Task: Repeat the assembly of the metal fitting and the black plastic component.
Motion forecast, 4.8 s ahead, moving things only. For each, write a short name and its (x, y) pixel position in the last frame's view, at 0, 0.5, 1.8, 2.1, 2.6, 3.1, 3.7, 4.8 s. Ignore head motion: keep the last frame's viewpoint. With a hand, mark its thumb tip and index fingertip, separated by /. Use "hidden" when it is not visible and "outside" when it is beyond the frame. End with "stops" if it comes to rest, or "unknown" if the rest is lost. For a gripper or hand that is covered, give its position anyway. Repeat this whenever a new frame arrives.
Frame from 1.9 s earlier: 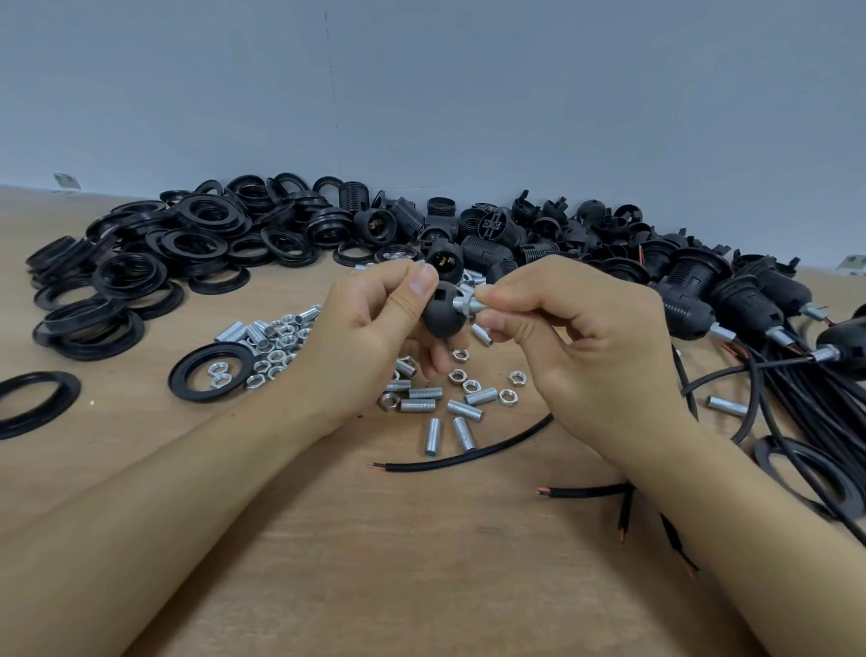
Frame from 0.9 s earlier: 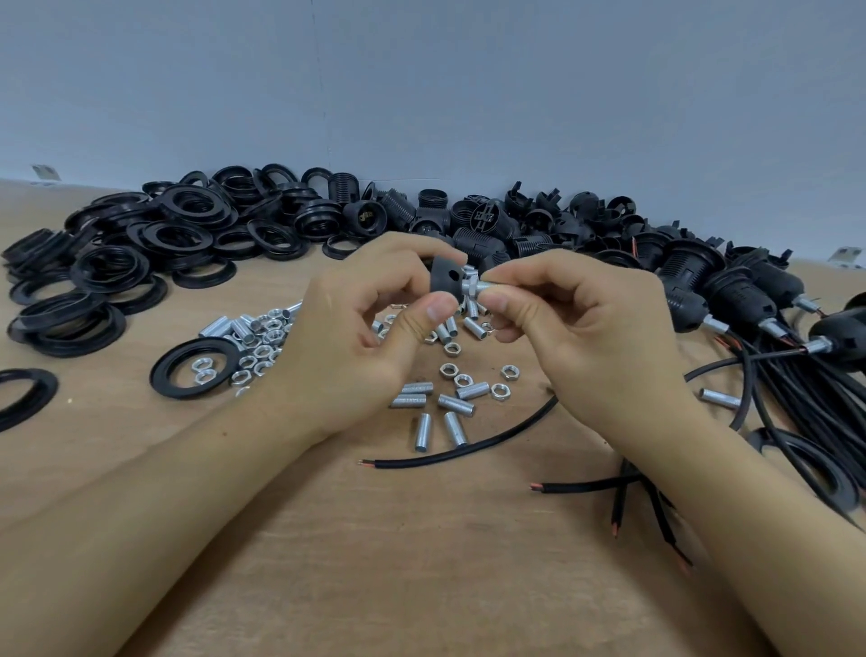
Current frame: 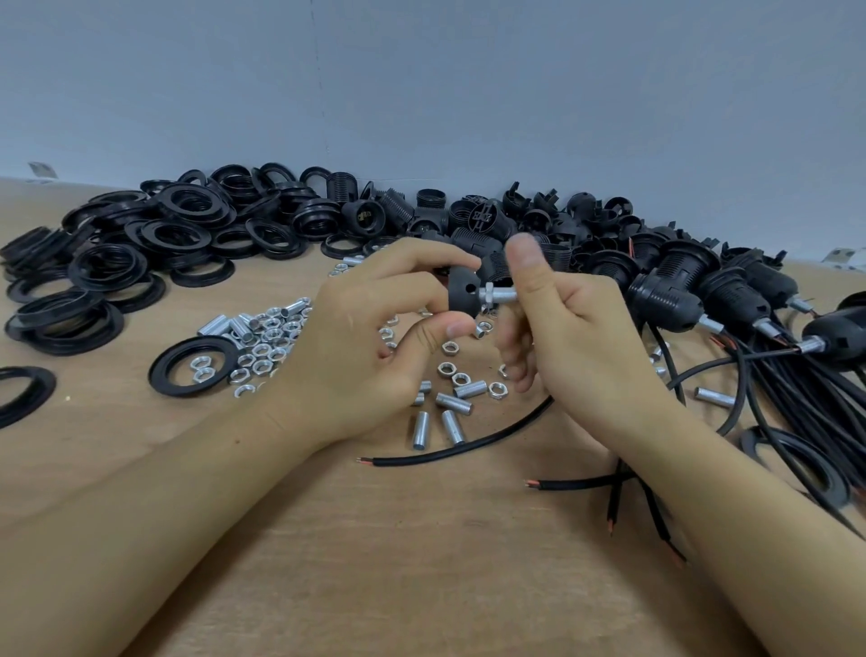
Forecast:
black plastic socket cap: (463, 290) (449, 284) (459, 295) (459, 292) (458, 292) (457, 291) (462, 297) (439, 269)
threaded metal tube with nut: (498, 294) (476, 288) (483, 301) (482, 298) (479, 297) (478, 295) (484, 302) (468, 271)
left hand: (456, 308)/(432, 333) (447, 304)/(424, 333) (453, 309)/(427, 333) (453, 307)/(429, 332) (452, 307)/(431, 334) (453, 305)/(430, 332) (456, 308)/(436, 330) (439, 279)/(425, 303)
right hand: (517, 236)/(499, 339) (487, 278)/(498, 320) (490, 268)/(492, 334) (492, 274)/(490, 321) (490, 276)/(503, 334) (490, 275)/(497, 333) (489, 268)/(507, 344) (572, 280)/(602, 310)

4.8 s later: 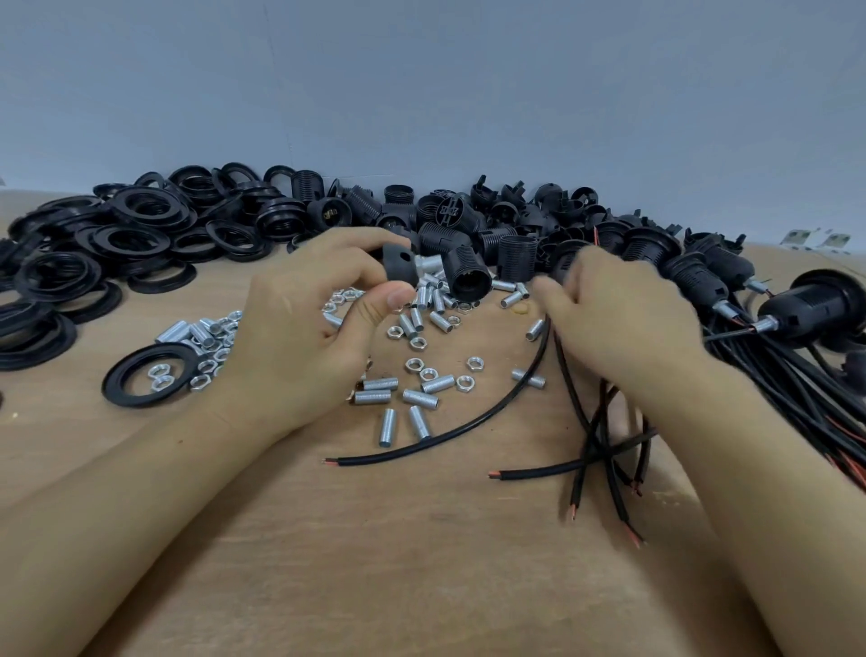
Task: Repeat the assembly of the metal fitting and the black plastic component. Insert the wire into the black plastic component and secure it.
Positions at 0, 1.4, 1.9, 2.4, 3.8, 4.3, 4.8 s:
black plastic socket cap: (398, 264) (401, 265) (407, 276) (405, 276) (382, 269) (380, 250) (388, 241)
threaded metal tube with nut: (428, 265) (429, 259) (431, 271) (428, 270) (406, 250) (375, 218) hidden
black two-core cable: hidden hidden hidden hidden (603, 301) (685, 297) (623, 398)
black cable with socket cap: hidden (654, 195) (540, 286) (540, 286) (540, 286) (540, 286) hidden
left hand: (398, 275)/(386, 299) (404, 274)/(392, 294) (428, 290)/(396, 274) (424, 292)/(394, 277) (407, 292)/(390, 224) (372, 221)/(392, 222) (356, 218)/(401, 229)
right hand: (535, 271)/(566, 300) (651, 192)/(665, 154) (636, 259)/(644, 276) (726, 341)/(735, 350) (686, 157)/(635, 192) (698, 108)/(599, 130) (473, 284)/(496, 367)

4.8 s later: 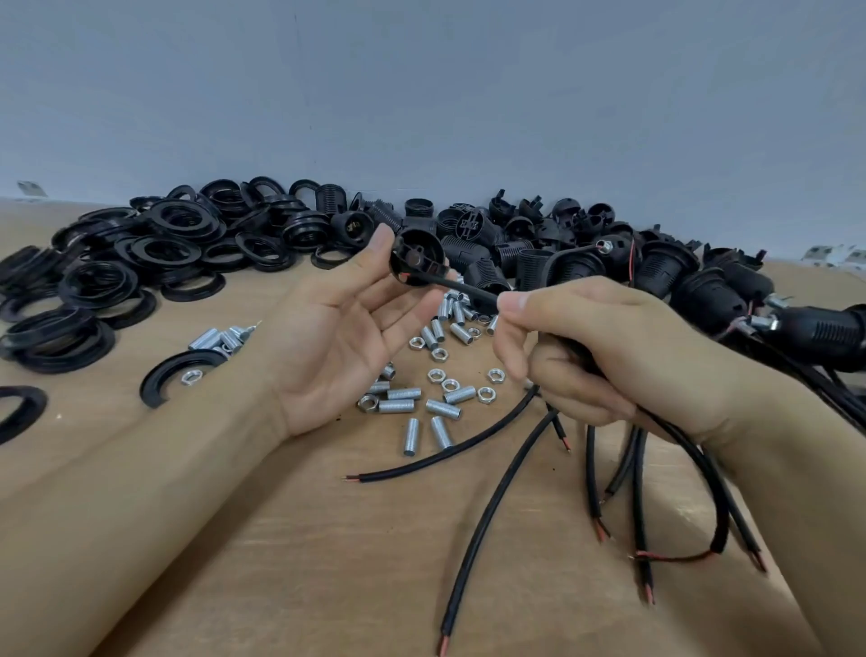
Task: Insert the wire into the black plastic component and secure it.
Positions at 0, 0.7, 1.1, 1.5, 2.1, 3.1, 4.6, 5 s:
black plastic socket cap: (417, 256) (412, 259) (411, 266) (419, 270) (423, 284) (483, 316) (675, 297) (617, 333)
threaded metal tube with nut: hidden hidden hidden hidden hidden (460, 314) (668, 323) (626, 367)
black two-core cable: (649, 413) (651, 415) (648, 414) (652, 419) (652, 414) (634, 403) (655, 372) (630, 432)
left hand: (387, 234)/(430, 244) (390, 235)/(425, 245) (387, 242)/(417, 255) (393, 242)/(426, 259) (406, 257)/(432, 268) (456, 308)/(465, 330) (420, 282)/(407, 326) (396, 289)/(396, 305)
right hand: (499, 298)/(522, 380) (506, 299)/(556, 359) (505, 295)/(557, 353) (502, 307)/(557, 359) (507, 311)/(565, 357) (507, 262)/(477, 290) (693, 210)/(645, 217) (576, 240)/(555, 251)

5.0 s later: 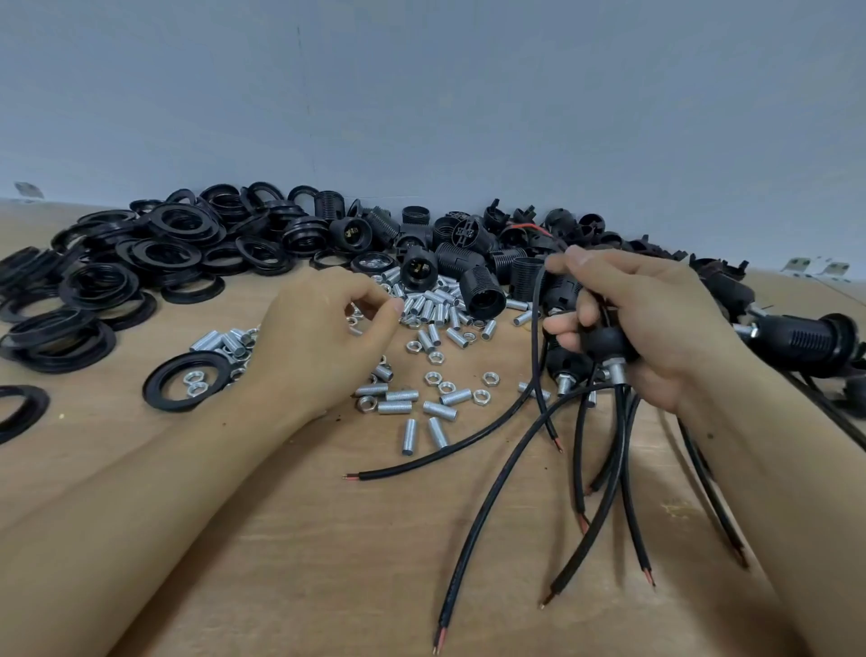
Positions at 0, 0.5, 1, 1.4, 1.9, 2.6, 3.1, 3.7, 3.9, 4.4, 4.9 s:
black plastic socket cap: (608, 339) hidden hidden hidden (527, 404) (534, 402) (528, 392) hidden hidden hidden hidden
threaded metal tube with nut: (616, 371) hidden hidden hidden (552, 431) (557, 430) (548, 418) hidden hidden hidden hidden
black two-core cable: (620, 433) (650, 468) (630, 464) (622, 479) (608, 501) (621, 509) (615, 513) (626, 498) (645, 518) (658, 545) (503, 344)
black threaded socket body: (418, 270) (418, 270) (382, 282) (355, 292) (404, 331) (392, 327) (386, 318) (403, 331) (405, 331) (406, 333) (412, 336)
left hand: (396, 294)/(396, 309) (416, 249)/(415, 266) (430, 256)/(401, 226) (371, 308)/(369, 261) (471, 316)/(464, 295) (467, 313)/(459, 294) (442, 277)/(448, 299) (461, 339)/(426, 306) (453, 336)/(420, 306) (446, 343)/(424, 310) (445, 348)/(428, 316)
right hand: (569, 249)/(549, 260) (548, 265)/(530, 278) (536, 264)/(533, 288) (499, 294)/(496, 304) (471, 298)/(458, 325) (473, 301)/(466, 324) (465, 305)/(469, 315) (474, 299)/(471, 304) (457, 328)/(458, 337) (467, 334)/(474, 341) (473, 336)/(480, 348)

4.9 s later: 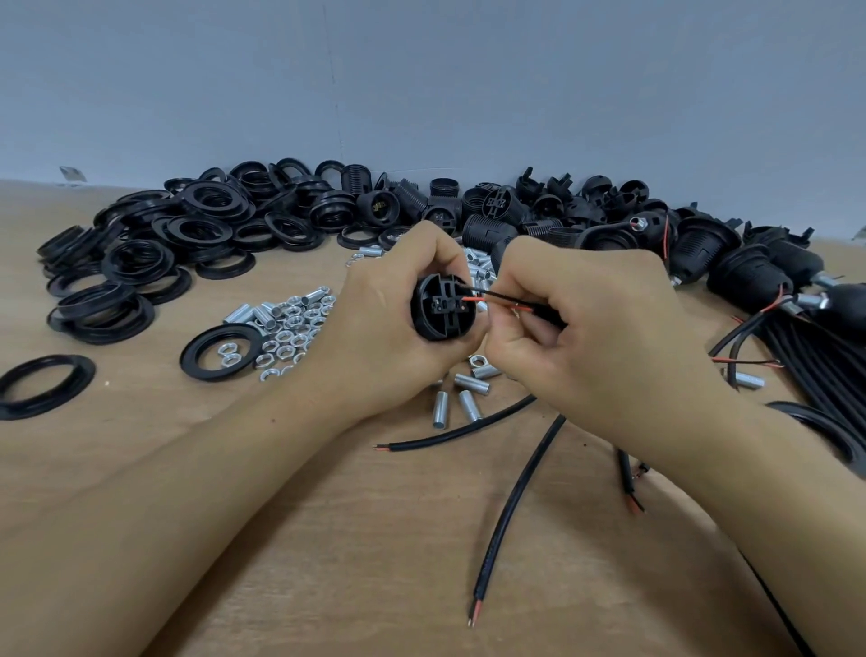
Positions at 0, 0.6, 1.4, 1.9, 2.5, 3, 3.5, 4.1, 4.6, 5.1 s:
black two-core cable: (541, 310) (714, 532) (749, 556) (695, 513) (731, 547) (695, 500) (700, 498) (706, 509) (529, 338) (659, 477)
black threaded socket body: (442, 306) (445, 308) (450, 314) (444, 328) (432, 337) (424, 313) (419, 303) (416, 311) (420, 316) (428, 307)
left hand: (477, 318)/(459, 284) (484, 327)/(464, 287) (477, 335)/(499, 295) (457, 354)/(458, 297) (450, 368)/(463, 325) (432, 368)/(472, 308) (421, 348)/(441, 267) (419, 347)/(443, 282) (439, 336)/(440, 285) (436, 337)/(451, 282)
right hand: (508, 302)/(517, 315) (492, 298)/(496, 301) (507, 301)/(507, 309) (475, 313)/(473, 314) (477, 323)/(481, 328) (475, 310)/(472, 307) (491, 282)/(455, 258) (480, 314)/(466, 317) (469, 319)/(461, 324) (490, 337)/(471, 287)

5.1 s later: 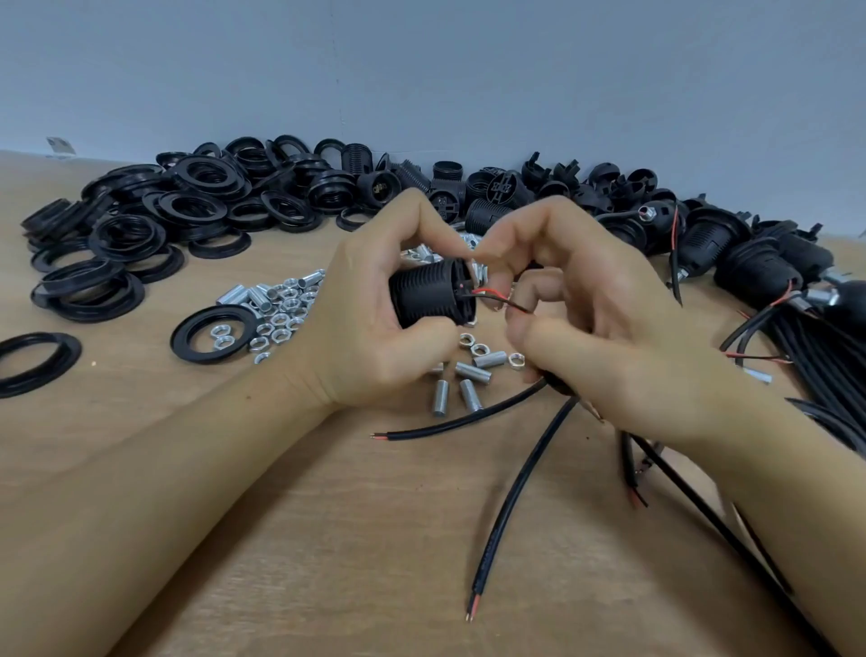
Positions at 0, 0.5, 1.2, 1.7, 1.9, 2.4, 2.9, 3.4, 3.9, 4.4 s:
black plastic socket cap: (558, 383) (555, 365) (541, 309) (506, 298) (510, 288) (497, 292) (494, 282) (478, 295) (473, 307) (470, 319)
threaded metal tube with nut: hidden (582, 388) (562, 341) hidden hidden hidden (521, 287) (503, 301) (500, 310) (497, 324)
black two-core cable: (670, 474) (654, 473) (650, 453) (660, 450) (670, 441) (668, 443) (672, 449) (680, 471) (690, 485) (693, 484)
black threaded socket body: (432, 293) (432, 259) (414, 243) (443, 263) (446, 270) (444, 282) (444, 281) (429, 290) (423, 297) (429, 309)
left hand: (439, 324)/(456, 267) (456, 281)/(465, 240) (438, 262)/(447, 222) (460, 229)/(467, 240) (447, 226)/(458, 250) (447, 223)/(468, 251) (454, 212)/(432, 262) (419, 214)/(444, 253) (420, 222)/(442, 264) (413, 222)/(442, 268)
right hand: (497, 324)/(478, 272) (523, 343)/(475, 255) (537, 318)/(514, 291) (502, 291)/(489, 260) (502, 285)/(503, 248) (502, 289)/(492, 259) (492, 312)/(488, 258) (467, 314)/(463, 285) (463, 318)/(457, 310) (460, 344)/(448, 242)

